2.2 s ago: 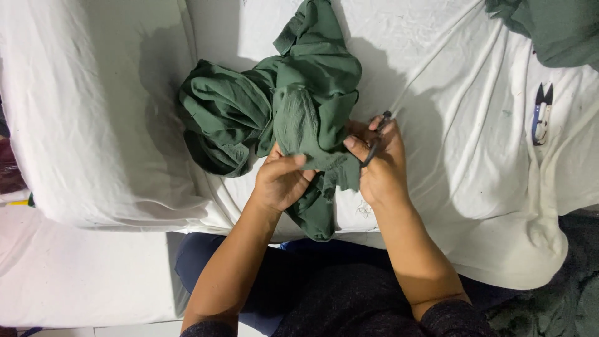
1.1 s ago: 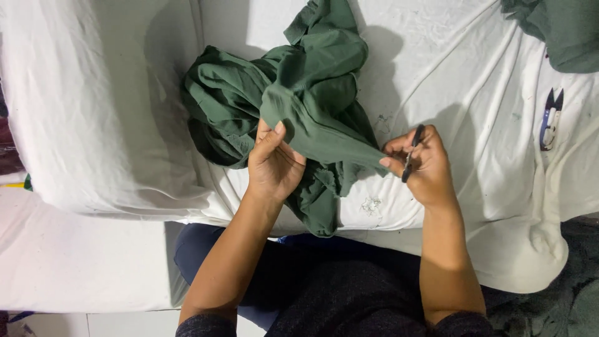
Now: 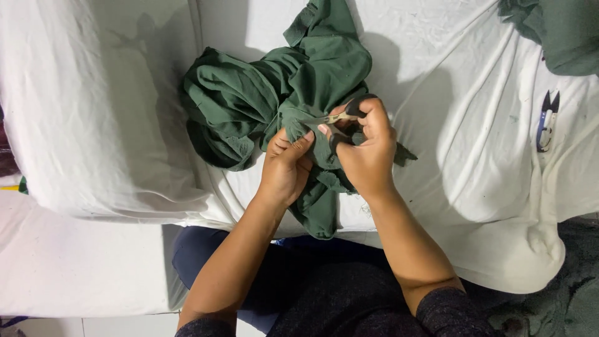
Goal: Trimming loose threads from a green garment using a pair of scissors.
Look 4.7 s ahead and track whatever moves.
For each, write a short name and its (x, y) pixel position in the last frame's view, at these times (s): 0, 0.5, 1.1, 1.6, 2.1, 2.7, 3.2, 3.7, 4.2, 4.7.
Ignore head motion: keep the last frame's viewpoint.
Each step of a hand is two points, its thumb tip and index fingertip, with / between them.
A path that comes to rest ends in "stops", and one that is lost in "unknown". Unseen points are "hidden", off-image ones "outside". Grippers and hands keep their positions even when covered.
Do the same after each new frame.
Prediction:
black-handled scissors: (341, 121) (357, 117) (363, 115) (380, 140) (377, 135) (369, 153) (354, 155) (354, 155) (370, 145) (348, 136)
left hand: (312, 130)/(315, 127) (310, 136)/(312, 135) (318, 134)/(315, 136) (319, 135)/(314, 137) (321, 136)/(315, 136) (320, 133)/(313, 134) (318, 133)/(311, 134) (320, 133)/(311, 136) (320, 133)/(309, 132) (329, 141)/(314, 135)
right hand: (321, 124)/(343, 113) (330, 121)/(354, 111) (336, 119)/(357, 110) (346, 134)/(367, 120) (345, 125)/(371, 121) (343, 174)/(374, 120) (355, 167)/(373, 160) (355, 160)/(375, 162) (352, 159)/(374, 156) (328, 139)/(365, 123)

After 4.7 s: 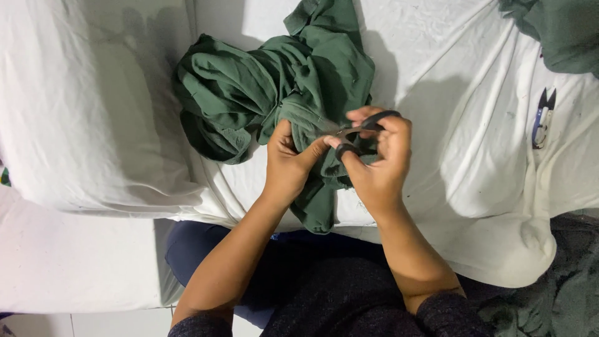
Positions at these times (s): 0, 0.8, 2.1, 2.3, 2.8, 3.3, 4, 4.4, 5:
black-handled scissors: (351, 131) (383, 132) (383, 143) (374, 146) (374, 117) (385, 113) (396, 126) stops
left hand: (329, 137)/(314, 130) (305, 124)/(298, 126) (270, 97)/(262, 92) (269, 99)/(270, 98) (303, 115)/(302, 116) (298, 115)/(302, 110) (267, 114)/(284, 105) (268, 82)/(282, 106) (264, 106)/(288, 113)
right hand: (330, 135)/(369, 118) (348, 128)/(376, 123) (354, 136)/(380, 135) (346, 142)/(371, 137) (335, 122)/(369, 99) (356, 108)/(384, 106) (362, 122)/(390, 122) (362, 122)/(390, 123) (368, 119)/(393, 119)

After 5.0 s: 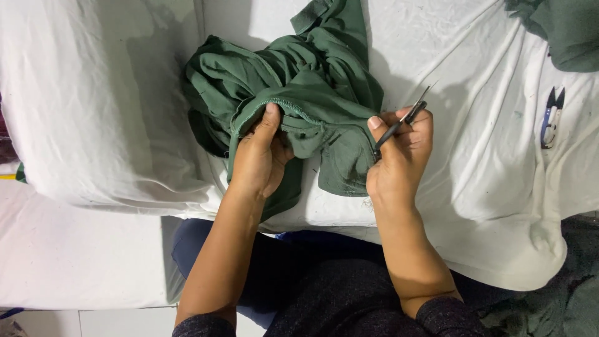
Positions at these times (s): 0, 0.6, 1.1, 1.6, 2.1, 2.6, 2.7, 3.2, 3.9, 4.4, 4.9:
black-handled scissors: (402, 123) (417, 118) (427, 115) (415, 118) (382, 150) (352, 139) (367, 137) (364, 148) (398, 143) (354, 158) (327, 168)
left hand: (270, 104)/(293, 111) (313, 134)/(308, 112) (322, 161)/(318, 144) (327, 163)/(318, 134) (313, 155)/(303, 135) (327, 159)/(321, 140) (320, 155)/(312, 139) (321, 146)/(317, 134) (319, 144)/(311, 127) (309, 131)/(286, 126) (313, 131)/(304, 124)
right hand: (373, 117)/(398, 117) (385, 112)/(412, 113) (394, 111)/(419, 113) (390, 112)/(428, 116) (346, 139)/(379, 136) (334, 143)/(361, 132) (339, 136)/(368, 127) (329, 137)/(365, 132) (358, 137)/(393, 128) (326, 173)/(342, 159) (327, 180)/(325, 199)

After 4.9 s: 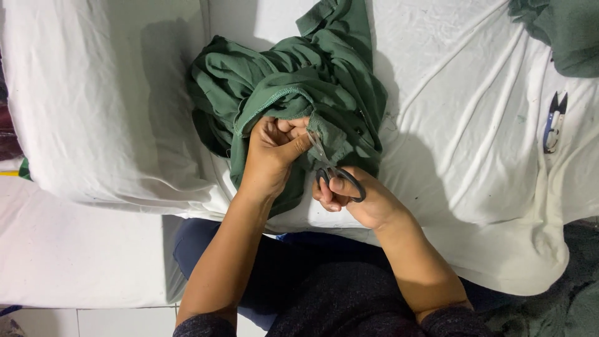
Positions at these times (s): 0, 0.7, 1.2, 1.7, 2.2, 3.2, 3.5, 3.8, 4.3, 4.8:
black-handled scissors: (329, 168) (328, 168) (349, 150) (379, 138) (336, 152) (327, 132) (410, 129) (347, 135) (347, 137) (380, 124)
left hand: (317, 131)/(307, 124) (318, 134)/(297, 128) (324, 141)/(305, 123) (320, 146)/(308, 127) (324, 145)/(312, 124) (310, 148)/(305, 132) (317, 141)/(309, 121) (316, 148)/(310, 127) (315, 138)/(307, 124) (277, 104)/(277, 125)
right hand: (330, 180)/(327, 200) (329, 178)/(330, 202) (328, 138)/(354, 138) (339, 125)/(373, 124) (323, 128)/(341, 136) (323, 122)/(338, 121) (370, 118)/(406, 116) (325, 134)/(357, 123) (322, 143)/(354, 126) (349, 121)/(380, 116)

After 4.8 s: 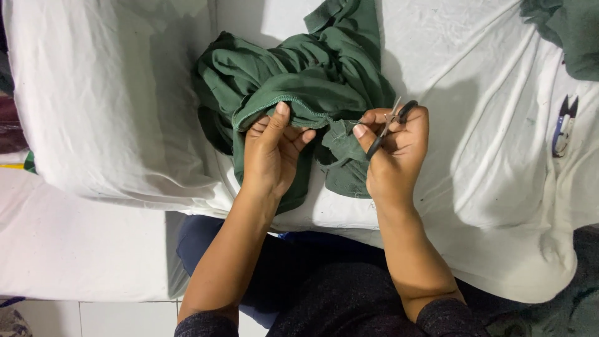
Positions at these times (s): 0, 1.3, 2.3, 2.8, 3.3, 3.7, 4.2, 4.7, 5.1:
black-handled scissors: (389, 124) (382, 135) (391, 129) (397, 126) (374, 135) (399, 135) (416, 117) (408, 136) (396, 140)
left hand: (286, 102)/(285, 123) (304, 113)/(303, 111) (331, 143)/(319, 108) (310, 125)/(311, 128) (339, 143)/(336, 123) (321, 146)/(322, 166) (351, 149)/(343, 142) (328, 126)/(330, 115) (323, 122)/(333, 119)
right hand: (358, 121)/(390, 116) (343, 126)/(380, 121) (355, 129)/(390, 119) (364, 126)/(398, 119) (344, 139)/(381, 129) (365, 129)/(397, 123) (378, 122)/(400, 118) (370, 134)/(398, 129) (356, 133)/(388, 132)

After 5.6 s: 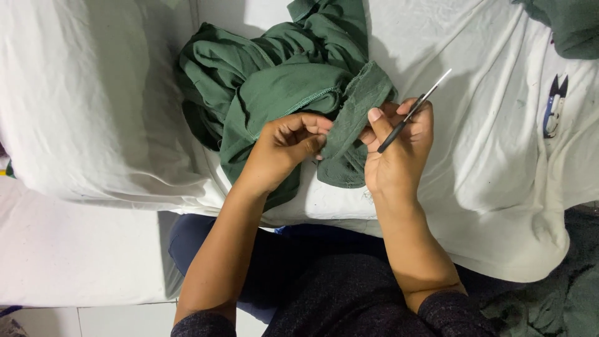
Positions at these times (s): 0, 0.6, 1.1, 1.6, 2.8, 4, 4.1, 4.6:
black-handled scissors: (411, 114) (426, 108) (406, 117) (370, 146) (351, 146) (355, 141) (350, 145) (345, 145)
left hand: (325, 141)/(330, 126) (315, 126)/(321, 119) (327, 136)/(326, 127) (318, 129)/(317, 124) (310, 124)/(310, 121) (312, 125)/(313, 122) (311, 124)/(312, 121) (315, 127)/(315, 123)
right hand: (376, 107)/(401, 112) (394, 99)/(417, 109) (375, 105)/(399, 107) (328, 141)/(351, 122) (334, 151)/(372, 148) (341, 152)/(379, 149) (340, 152)/(376, 151) (358, 153)/(373, 150)

